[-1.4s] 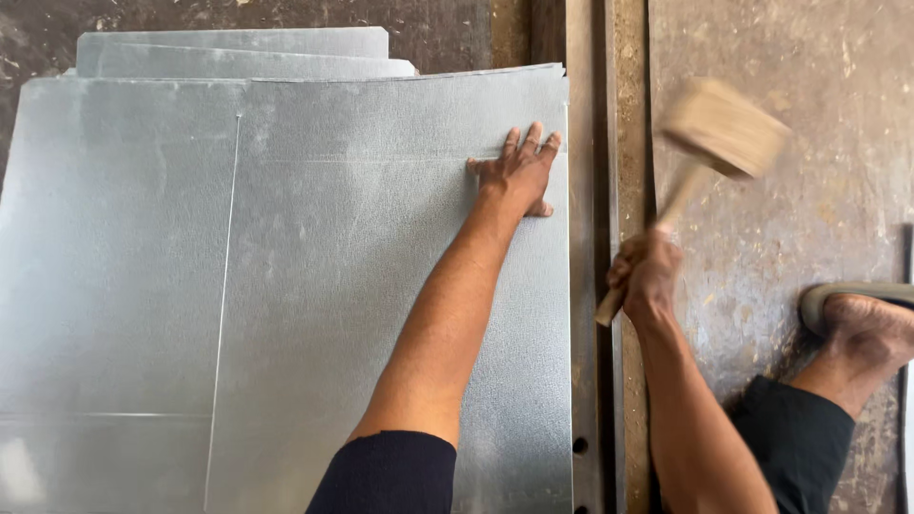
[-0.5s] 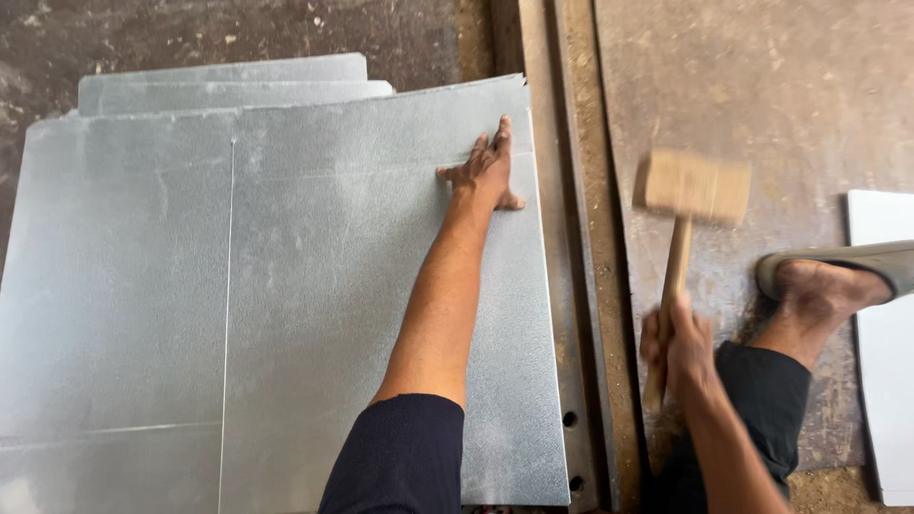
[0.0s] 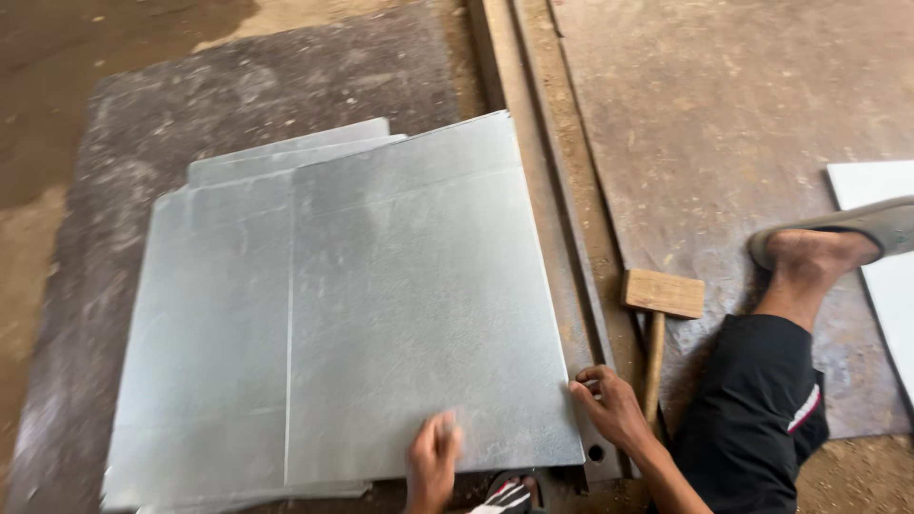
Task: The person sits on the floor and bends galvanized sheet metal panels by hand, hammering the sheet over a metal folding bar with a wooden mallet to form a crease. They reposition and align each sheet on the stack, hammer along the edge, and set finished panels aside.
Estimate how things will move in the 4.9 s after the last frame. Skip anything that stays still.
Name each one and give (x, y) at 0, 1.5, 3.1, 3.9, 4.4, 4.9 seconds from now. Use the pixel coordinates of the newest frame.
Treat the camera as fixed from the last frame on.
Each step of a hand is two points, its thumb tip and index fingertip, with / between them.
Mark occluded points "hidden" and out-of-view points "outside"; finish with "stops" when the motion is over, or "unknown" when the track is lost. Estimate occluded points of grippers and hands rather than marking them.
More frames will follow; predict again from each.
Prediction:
galvanized metal sheet: (421, 307) (639, 342) hidden hidden hidden hidden
galvanized metal sheet: (214, 343) (214, 343) (214, 343) (250, 361) (344, 333) (421, 292)
left hand: (457, 426)/(453, 415) (436, 390)/(449, 370) (332, 472)/(322, 461) (274, 486)/(290, 482) (387, 513)/(407, 501) (348, 485)/(358, 489)
right hand: (574, 385)/(583, 379) (890, 498)/(875, 431) (695, 421)/(687, 413) (554, 464)/(547, 463) (466, 414)/(480, 434) (562, 371)/(585, 411)

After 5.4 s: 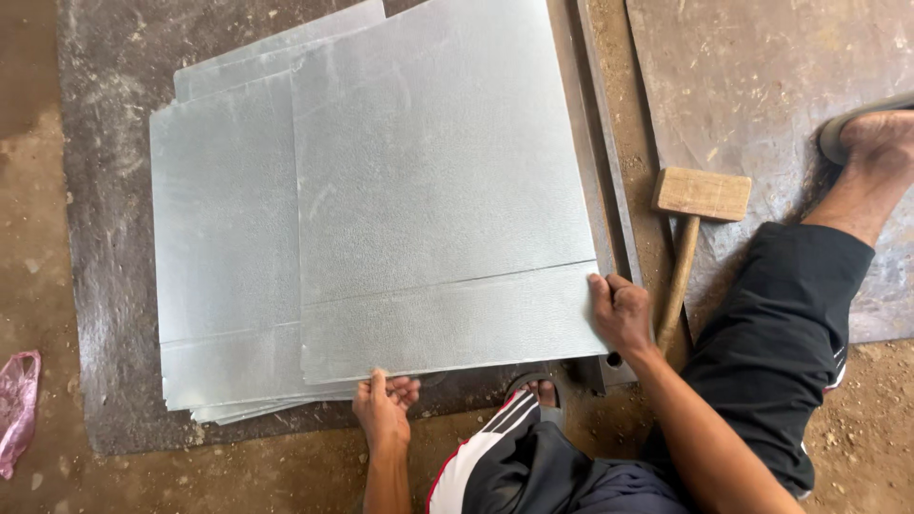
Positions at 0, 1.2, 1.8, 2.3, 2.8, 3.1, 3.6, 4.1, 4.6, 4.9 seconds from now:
wooden mallet: (693, 224) (685, 269) (658, 327) (645, 296) (641, 313) (667, 319) (638, 276) (596, 117) (620, 114) (596, 85)
galvanized metal sheet: (446, 200) (432, 196) (432, 206) (436, 199) (438, 198) (439, 200) (437, 198) (428, 182) (429, 175) (433, 167)
left hand: (378, 372)/(391, 376) (554, 300)/(574, 249) (555, 299)/(575, 244) (550, 300)/(573, 242) (548, 299)/(569, 243) (551, 301)/(572, 245) (556, 296)/(576, 224) (562, 282)/(586, 212) stops
right hand: (594, 277)/(601, 310) (682, 340)/(674, 363) (646, 403)/(636, 424) (640, 392)/(633, 425) (638, 389)/(628, 419) (653, 382)/(633, 416) (643, 341)/(633, 373) (611, 197)/(623, 226) (619, 194)/(625, 223) (605, 169)/(613, 195)

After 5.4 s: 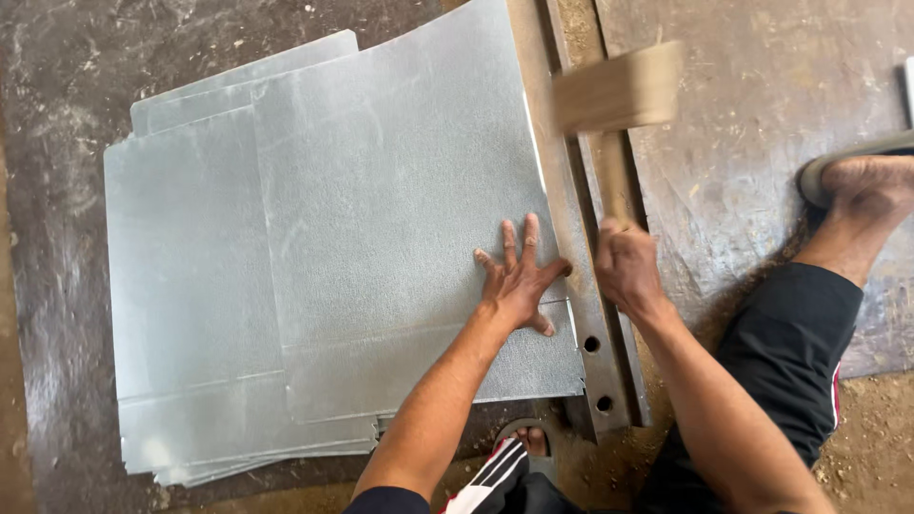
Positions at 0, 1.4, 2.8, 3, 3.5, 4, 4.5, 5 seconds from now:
wooden mallet: (614, 126) (599, 111) (631, 156) (707, 224) (646, 289) (625, 337) (678, 324) (637, 330)
left hand: (549, 337)/(567, 263) (545, 332)/(565, 261) (546, 330)/(564, 252) (550, 342)/(542, 239) (544, 351)/(526, 251) (543, 347)/(522, 248) (556, 344)/(535, 255) (561, 345)/(542, 250)
right hand: (608, 219)/(613, 259) (602, 187)/(599, 213) (638, 237)/(628, 267) (652, 327)/(639, 351) (641, 393)/(642, 421) (639, 442)/(645, 460) (690, 433)/(673, 445) (647, 410)/(643, 442)

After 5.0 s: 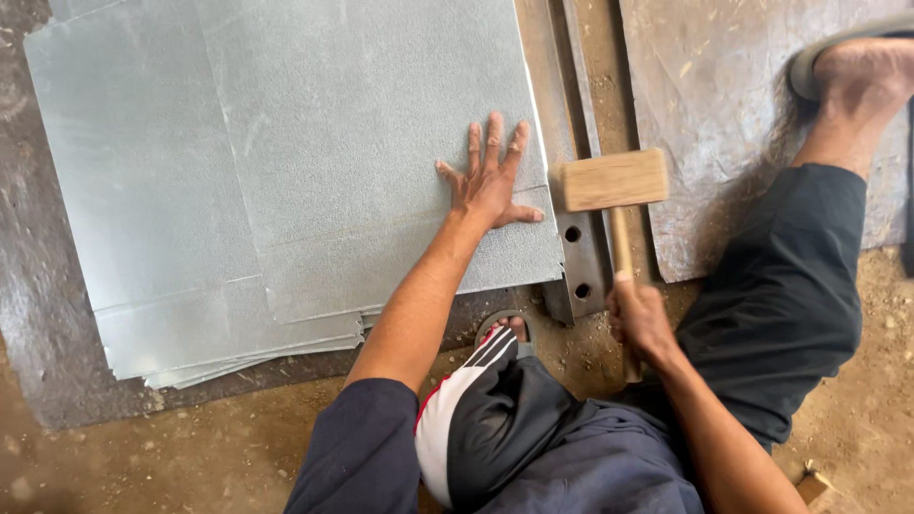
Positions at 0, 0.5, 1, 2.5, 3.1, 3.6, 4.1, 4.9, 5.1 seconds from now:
wooden mallet: (617, 208) (620, 211) (616, 222) (679, 158) (668, 104) (681, 62) (679, 54) (612, 153) (689, 160)
galvanized metal sheet: (378, 114) (373, 113) (378, 129) (375, 112) (369, 93) (366, 89) (364, 94) (368, 104) (373, 116)
left hand: (541, 225)/(523, 125) (542, 224)/(523, 124) (539, 224)/(524, 124) (521, 102)/(497, 72) (513, 87)/(494, 53) (513, 86)/(495, 53) (511, 84)/(494, 51) (511, 92)/(493, 57) (510, 92)/(495, 58)
right hand: (621, 286)/(616, 315) (623, 282)/(623, 314) (622, 287)/(617, 322) (656, 253)/(633, 281) (626, 184)/(609, 213) (633, 145)/(623, 162) (637, 137)/(626, 153) (615, 223)/(613, 258) (645, 226)/(630, 251)

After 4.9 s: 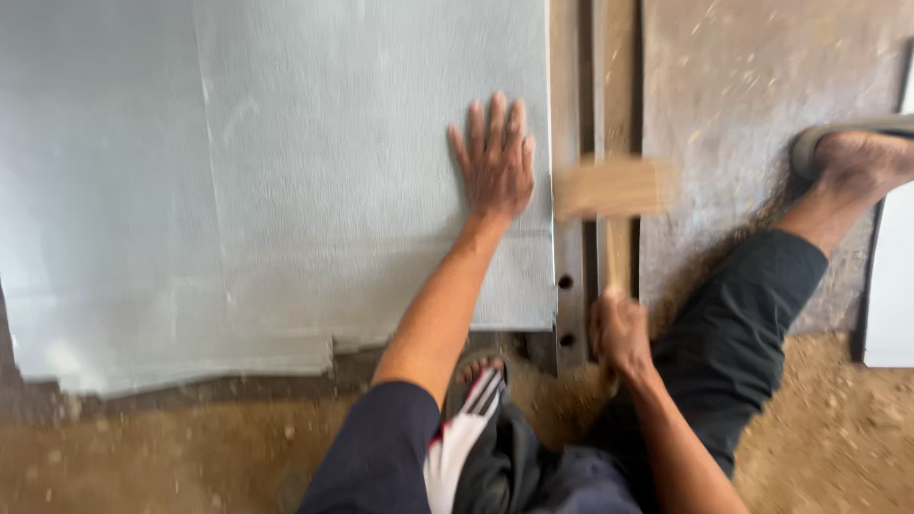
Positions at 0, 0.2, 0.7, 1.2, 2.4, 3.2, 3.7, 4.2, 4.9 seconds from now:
wooden mallet: (615, 217) (691, 242) (642, 258) (697, 197) (637, 225) (592, 222) (607, 212) outside outside
galvanized metal sheet: (378, 128) (380, 141) (379, 134) (375, 128) (383, 120) (400, 196) (387, 196) (388, 172) (386, 165)
left hand: (529, 142)/(517, 102) (527, 140)/(518, 104) (529, 141)/(518, 102) (529, 139)/(518, 99) (500, 328)/(494, 325) (430, 373)/(436, 392) (564, 138)/(534, 73) (546, 118)/(533, 70) (548, 116)/(535, 71)
right hand: (611, 290)/(604, 323) (642, 301)/(623, 321) (631, 325)/(609, 352) (645, 267)/(628, 286) (614, 297)/(610, 336) (550, 300)/(563, 321) (594, 286)/(586, 308) (624, 91)/(608, 127) (624, 82)/(620, 119)

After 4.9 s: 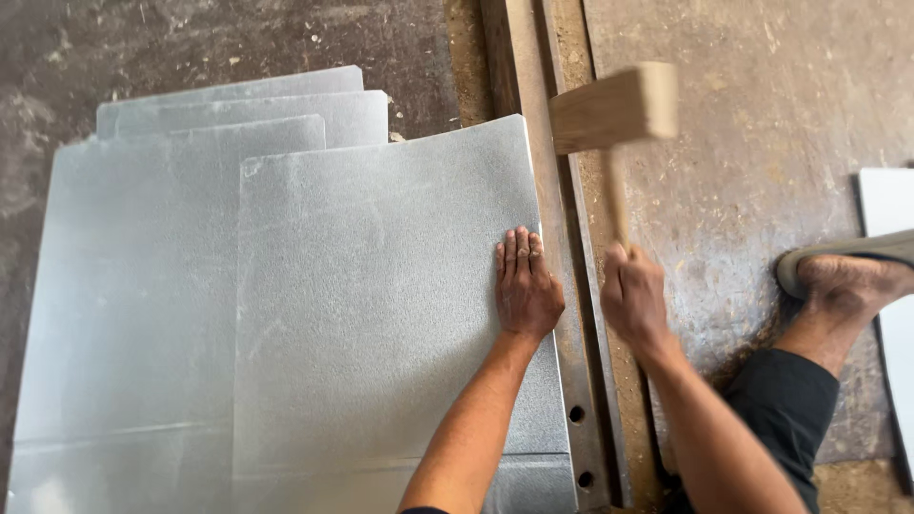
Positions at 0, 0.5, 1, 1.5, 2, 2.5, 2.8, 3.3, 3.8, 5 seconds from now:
wooden mallet: (611, 143) (603, 125) (599, 126) (662, 86) (654, 165) (635, 207) (689, 216) (636, 173) (609, 161) (619, 263)
left hand: (543, 271)/(527, 233) (540, 268)/(527, 233) (541, 264)/(527, 231) (542, 265)/(527, 229) (546, 278)/(509, 224) (548, 282)/(509, 227) (550, 287)/(516, 226) (545, 276)/(521, 221) (545, 273)/(522, 220) (536, 253)/(527, 223)
right hand: (610, 246)/(612, 274) (598, 223)/(588, 246) (592, 204)/(586, 229) (623, 185)/(606, 214) (631, 262)/(612, 296) (628, 310)/(616, 345) (643, 309)/(622, 334) (616, 262)/(605, 273) (603, 230)/(598, 244) (619, 345)/(617, 371)

